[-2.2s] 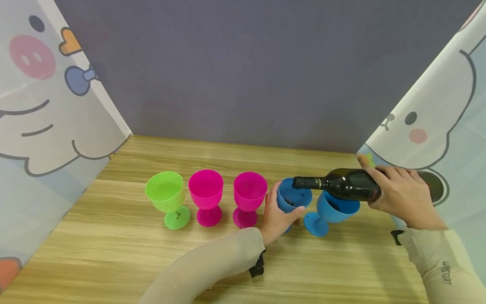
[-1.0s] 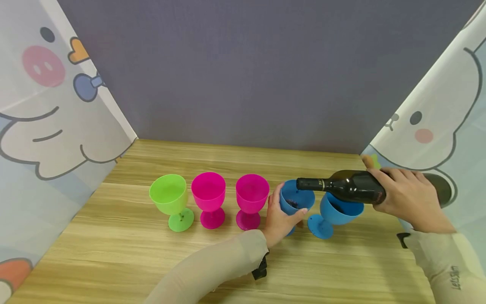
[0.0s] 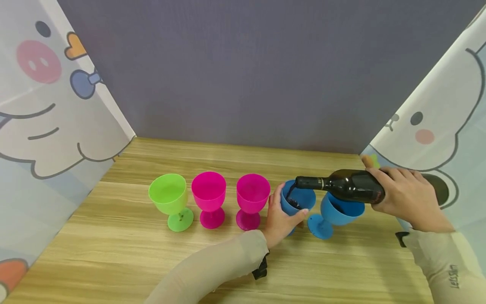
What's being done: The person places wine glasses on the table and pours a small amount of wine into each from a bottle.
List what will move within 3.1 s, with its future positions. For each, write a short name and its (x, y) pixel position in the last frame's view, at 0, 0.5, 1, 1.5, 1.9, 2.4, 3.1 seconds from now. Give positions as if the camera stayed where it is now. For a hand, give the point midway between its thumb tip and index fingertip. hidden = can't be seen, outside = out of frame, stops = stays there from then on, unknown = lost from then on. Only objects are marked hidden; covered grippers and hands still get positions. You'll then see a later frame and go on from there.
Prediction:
dark glass wine bottle: (372, 186) (374, 186) (373, 186) (370, 183) (368, 182) (364, 182) (356, 175)
left hand: (297, 197) (297, 197) (296, 197) (291, 202) (289, 210) (280, 233) (240, 216)
right hand: (380, 182) (383, 184) (384, 183) (377, 180) (376, 178) (371, 179) (365, 176)

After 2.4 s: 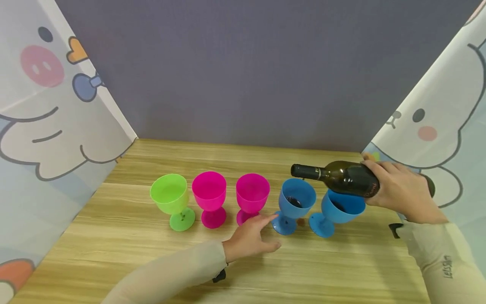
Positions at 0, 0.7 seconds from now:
dark glass wine bottle: (364, 180) (356, 173)
left hand: (280, 232) (240, 215)

